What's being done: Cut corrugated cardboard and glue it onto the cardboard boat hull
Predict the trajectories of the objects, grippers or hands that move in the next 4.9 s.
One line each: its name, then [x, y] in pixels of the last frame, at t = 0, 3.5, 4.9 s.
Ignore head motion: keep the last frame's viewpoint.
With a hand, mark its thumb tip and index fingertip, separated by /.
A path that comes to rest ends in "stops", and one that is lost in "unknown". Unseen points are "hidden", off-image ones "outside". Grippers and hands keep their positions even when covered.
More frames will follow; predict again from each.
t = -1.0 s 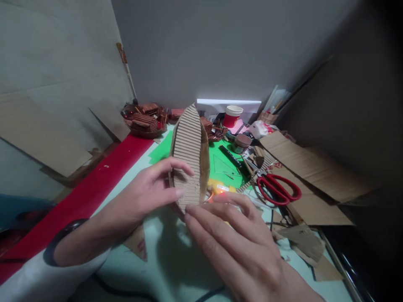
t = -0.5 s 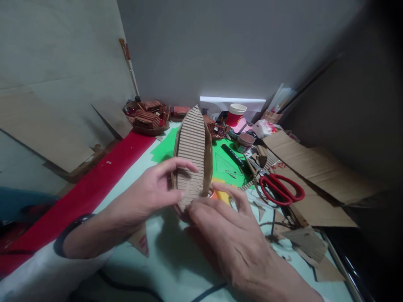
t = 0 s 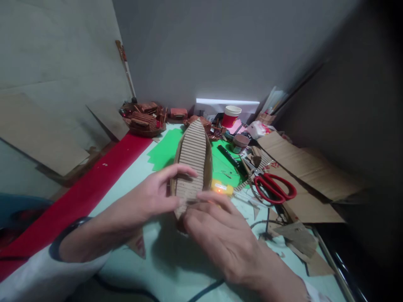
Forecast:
corrugated cardboard boat hull: [192, 172] [186, 211] [169, 183]
left hand: [185, 202]/[198, 175] [183, 177]/[197, 179] unknown
right hand: [199, 232]/[181, 228] [194, 209]/[193, 179] [168, 228]/[188, 173]

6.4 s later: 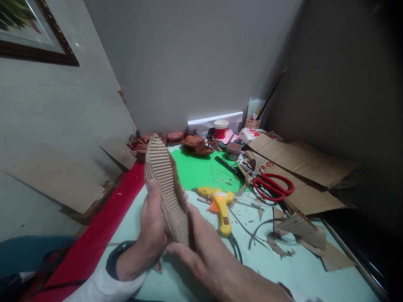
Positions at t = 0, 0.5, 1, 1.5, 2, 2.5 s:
corrugated cardboard boat hull: [168, 191] [178, 196] [180, 199] [175, 204] [179, 193] [143, 201]
right hand: [170, 244]/[175, 199] [176, 229]/[177, 221] [177, 223]/[178, 223] [177, 224]/[174, 222] [190, 203]/[185, 214] [175, 260]/[163, 263]

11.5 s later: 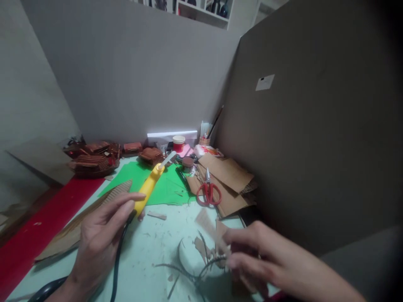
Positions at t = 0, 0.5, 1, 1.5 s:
thin curved cardboard strips: [192, 267] [192, 267] [192, 267] [179, 291]
right hand: [228, 256]/[236, 269] [161, 203]/[166, 192] [170, 221]/[168, 212] [155, 272]/[155, 234]

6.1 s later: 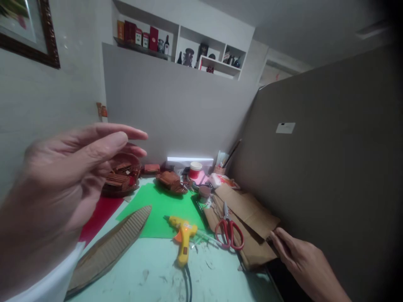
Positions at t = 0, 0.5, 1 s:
left hand: [124, 136]/[136, 134] [132, 144]/[144, 142] [100, 105]/[115, 111]
right hand: [272, 237]/[274, 248] [268, 233]/[253, 220] [262, 223]/[250, 205]

